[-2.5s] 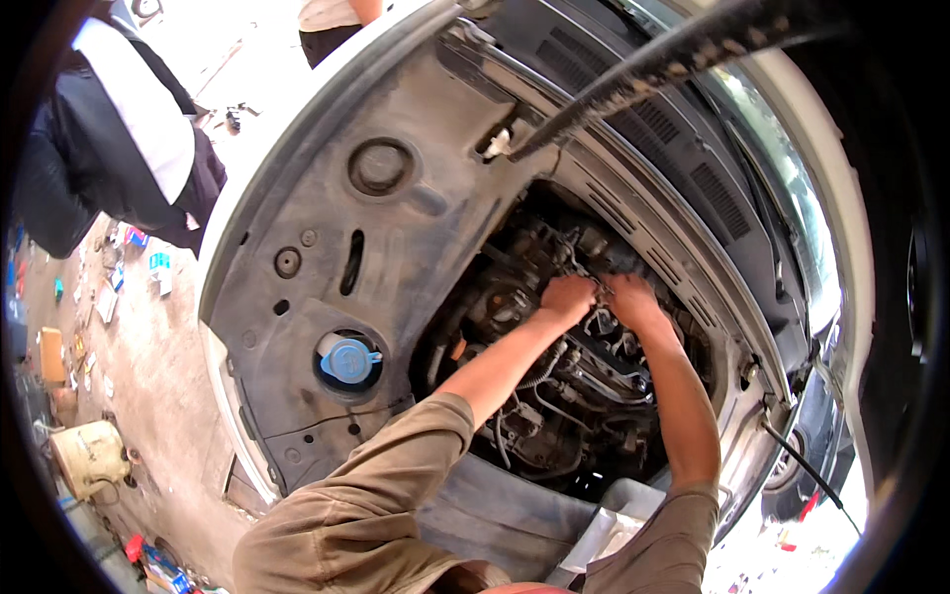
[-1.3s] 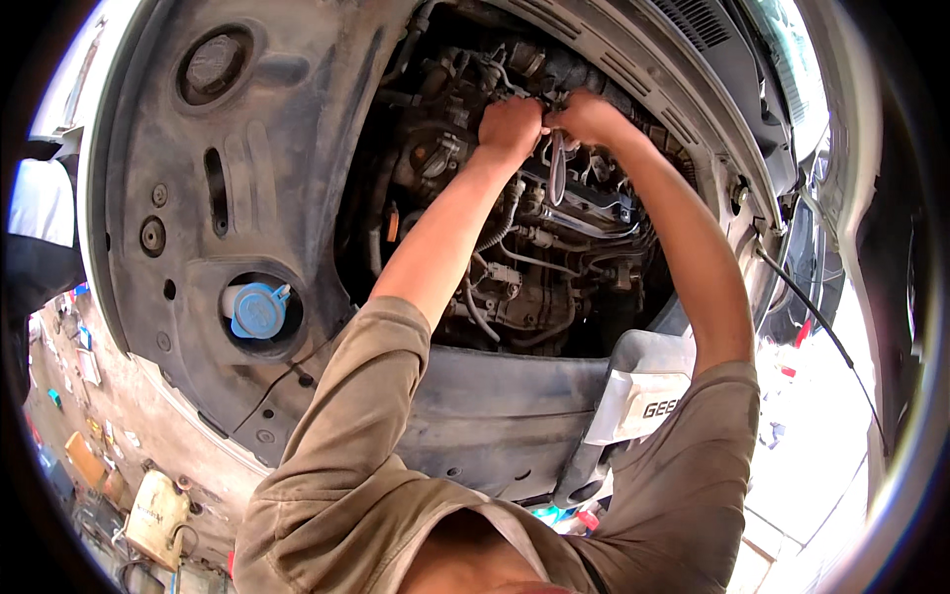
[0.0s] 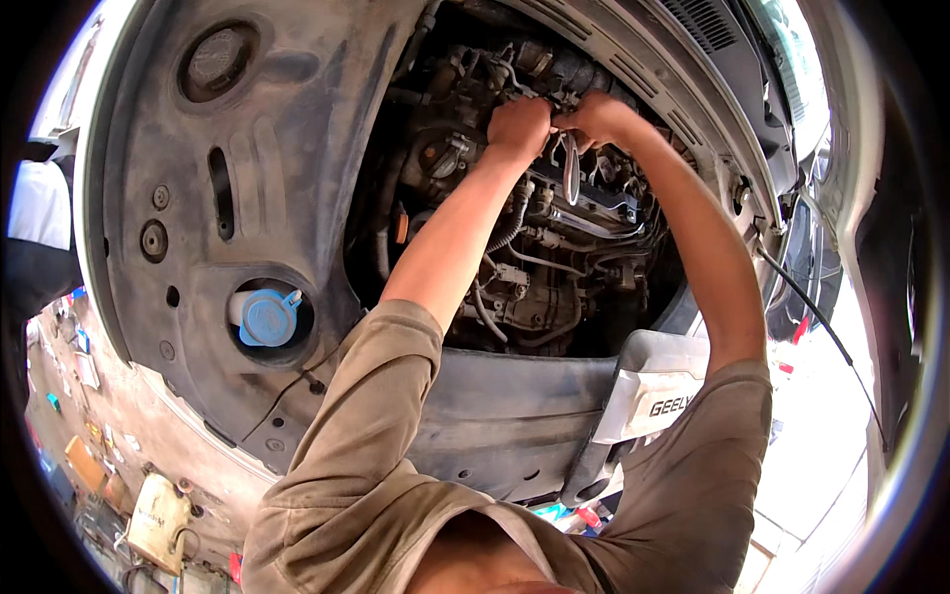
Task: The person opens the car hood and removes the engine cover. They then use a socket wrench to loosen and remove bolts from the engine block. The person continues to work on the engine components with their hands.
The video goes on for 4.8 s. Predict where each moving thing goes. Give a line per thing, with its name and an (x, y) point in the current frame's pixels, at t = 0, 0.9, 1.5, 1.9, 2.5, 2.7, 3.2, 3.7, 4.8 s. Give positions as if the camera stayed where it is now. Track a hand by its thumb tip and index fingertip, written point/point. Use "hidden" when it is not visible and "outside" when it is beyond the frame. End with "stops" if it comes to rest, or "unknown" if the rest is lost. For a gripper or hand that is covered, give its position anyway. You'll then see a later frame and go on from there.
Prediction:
chrome ratchet socket wrench: (570, 160) (591, 167) (568, 116) (587, 165) (568, 158) (562, 156) hidden hidden hidden
left hand: (549, 129)/(543, 121) (554, 126)/(545, 117) (551, 127)/(545, 122) (552, 125)/(544, 116) (542, 123)/(536, 112) (544, 123)/(538, 113) (543, 123)/(535, 113) (553, 129)/(547, 121) (530, 125)/(538, 118)
right hand: (562, 128)/(575, 128) (573, 129)/(563, 119) (563, 130)/(569, 102) (558, 123)/(566, 112) (561, 126)/(561, 112) (549, 132)/(550, 124) (550, 126)/(553, 118) (555, 132)/(558, 120) (553, 117)/(547, 93)

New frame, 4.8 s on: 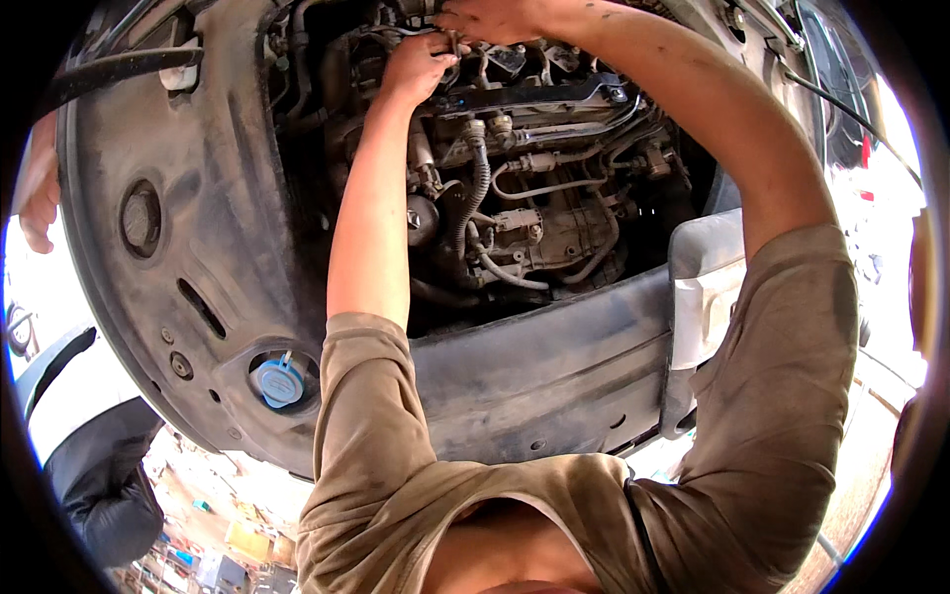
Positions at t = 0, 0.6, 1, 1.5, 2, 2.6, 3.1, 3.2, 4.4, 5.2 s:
chrome ratchet socket wrench: hidden (461, 43) (458, 33) (535, 33) (526, 26) (537, 28) (567, 75) (549, 34) (580, 64) (538, 32)
left hand: (455, 58)/(460, 46) (454, 59)/(456, 48) (453, 55)/(453, 40) (455, 55)/(457, 37) (515, 40)/(510, 24) (528, 40)/(523, 32) (529, 44)/(518, 35) stops
right hand: (467, 38)/(445, 19) (467, 46)/(454, 12) (471, 33)/(456, 5) (535, 34)/(533, 6) (536, 37)/(521, 9) (535, 37)/(537, 21) (521, 51)/(531, 35) (534, 45)/(540, 19) (534, 46)/(541, 29) (536, 39)/(534, 20)

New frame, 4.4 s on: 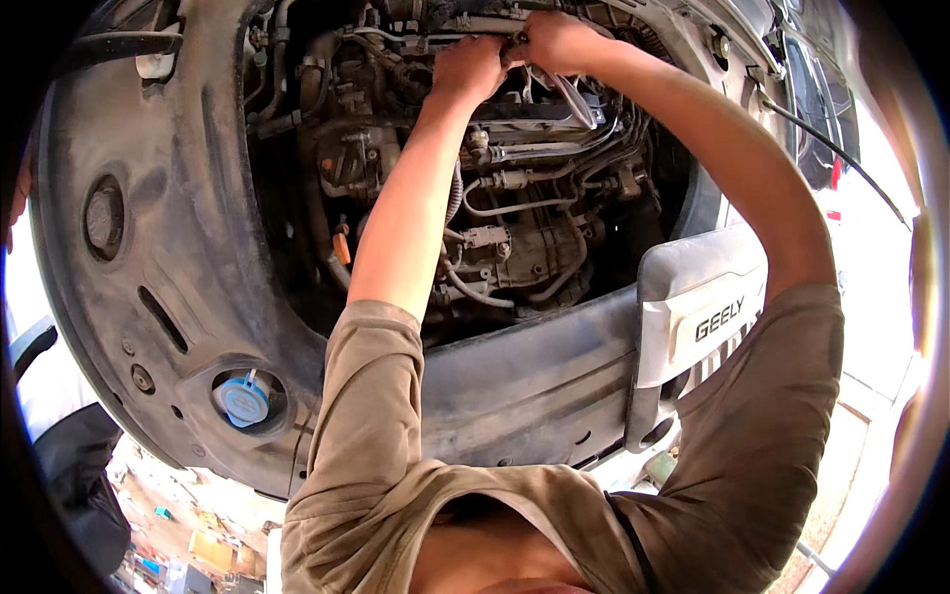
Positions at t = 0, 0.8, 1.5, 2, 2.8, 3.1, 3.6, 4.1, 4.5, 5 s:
chrome ratchet socket wrench: (564, 88) (525, 52) (578, 94) (526, 53) (519, 55) (577, 97) (557, 92) (521, 55) (528, 54) (519, 51)
right hand: (521, 66)/(529, 49) (523, 60)/(523, 40) (523, 67)/(524, 47) (523, 59)/(530, 39) (524, 47)/(520, 27) (514, 49)/(517, 39) (510, 54)/(521, 56) (527, 63)/(519, 43) stops

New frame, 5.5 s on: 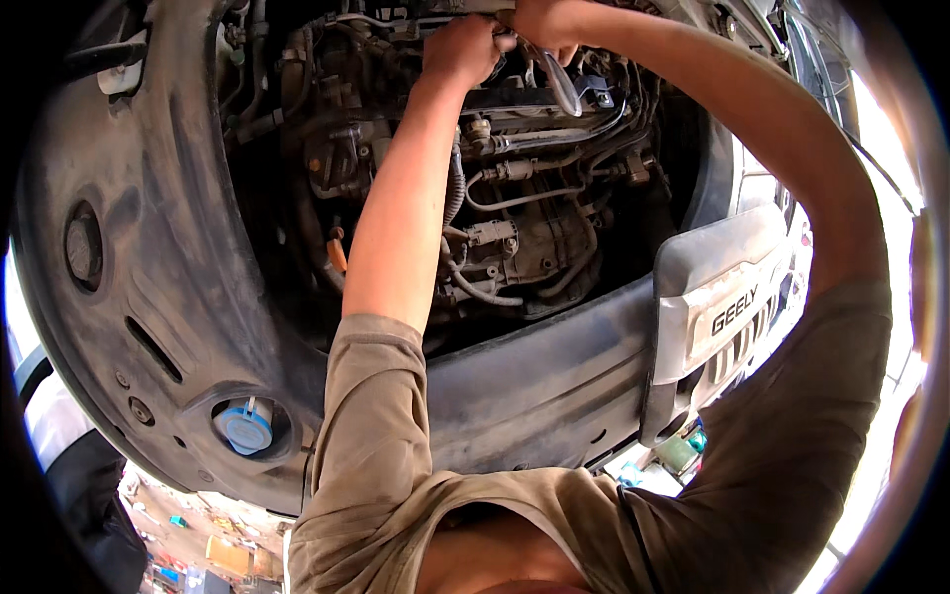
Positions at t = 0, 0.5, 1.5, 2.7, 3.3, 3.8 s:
chrome ratchet socket wrench: (552, 73) (570, 80) (526, 23) (588, 84) (536, 29) (514, 27)
right hand: (515, 43)/(517, 46) (539, 51)/(536, 50) (532, 40)/(530, 35) (520, 50)/(525, 36) (532, 41)/(534, 23) (514, 37)/(515, 12)

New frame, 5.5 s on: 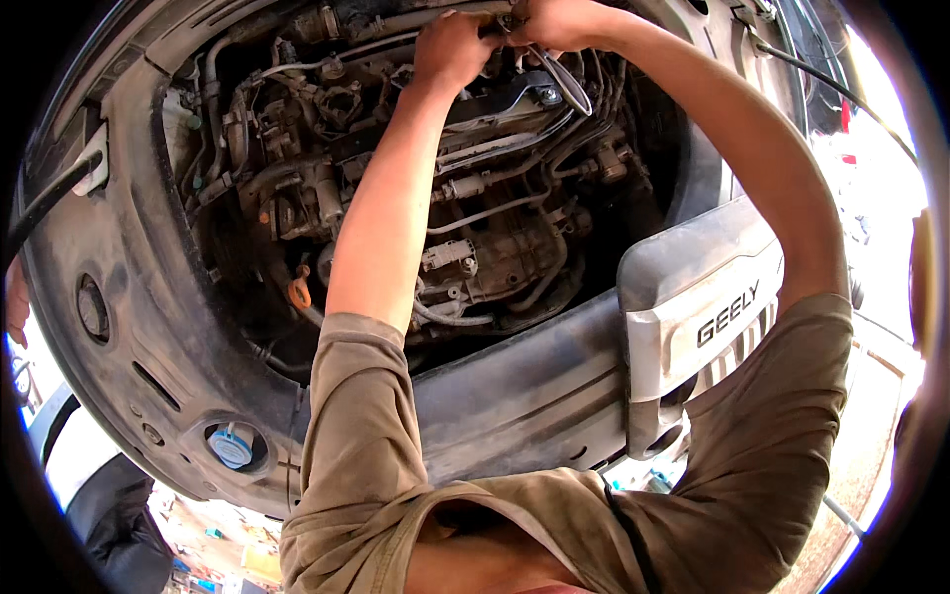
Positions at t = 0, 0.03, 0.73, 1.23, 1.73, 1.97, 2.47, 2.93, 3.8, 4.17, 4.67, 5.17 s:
chrome ratchet socket wrench: (558, 74) (556, 74) (517, 28) (571, 82) (553, 78) (559, 75) (572, 69) (585, 63) (565, 80) (594, 63) (556, 79) (519, 33)
right hand: (505, 43)/(504, 32) (510, 43)/(508, 31) (520, 41)/(527, 29) (533, 50)/(533, 37) (520, 54)/(524, 51) (517, 36)/(519, 24) (526, 52)/(517, 36) (519, 45)/(518, 37) (518, 58)/(535, 55) (517, 53)/(521, 54) (523, 60)/(531, 53) (540, 51)/(527, 38)

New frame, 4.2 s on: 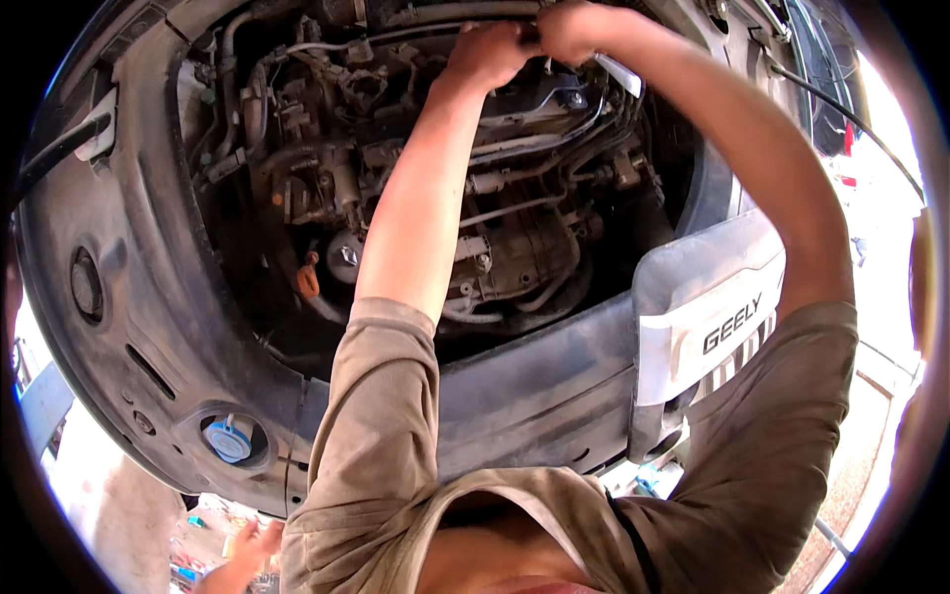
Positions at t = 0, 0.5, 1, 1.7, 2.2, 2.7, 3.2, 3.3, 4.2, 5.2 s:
chrome ratchet socket wrench: (607, 65) (569, 80) (533, 33) (595, 72) (528, 34) (598, 68) (564, 80) (600, 42) (589, 65) (575, 74)
right hand: (531, 52)/(534, 54) (537, 59)/(544, 53) (553, 51)/(540, 38) (542, 56)/(532, 36) (539, 31)/(535, 14) (537, 56)/(546, 50) (524, 54)/(539, 59) (543, 55)/(550, 48) (568, 69)/(545, 62) (515, 50)/(527, 54)

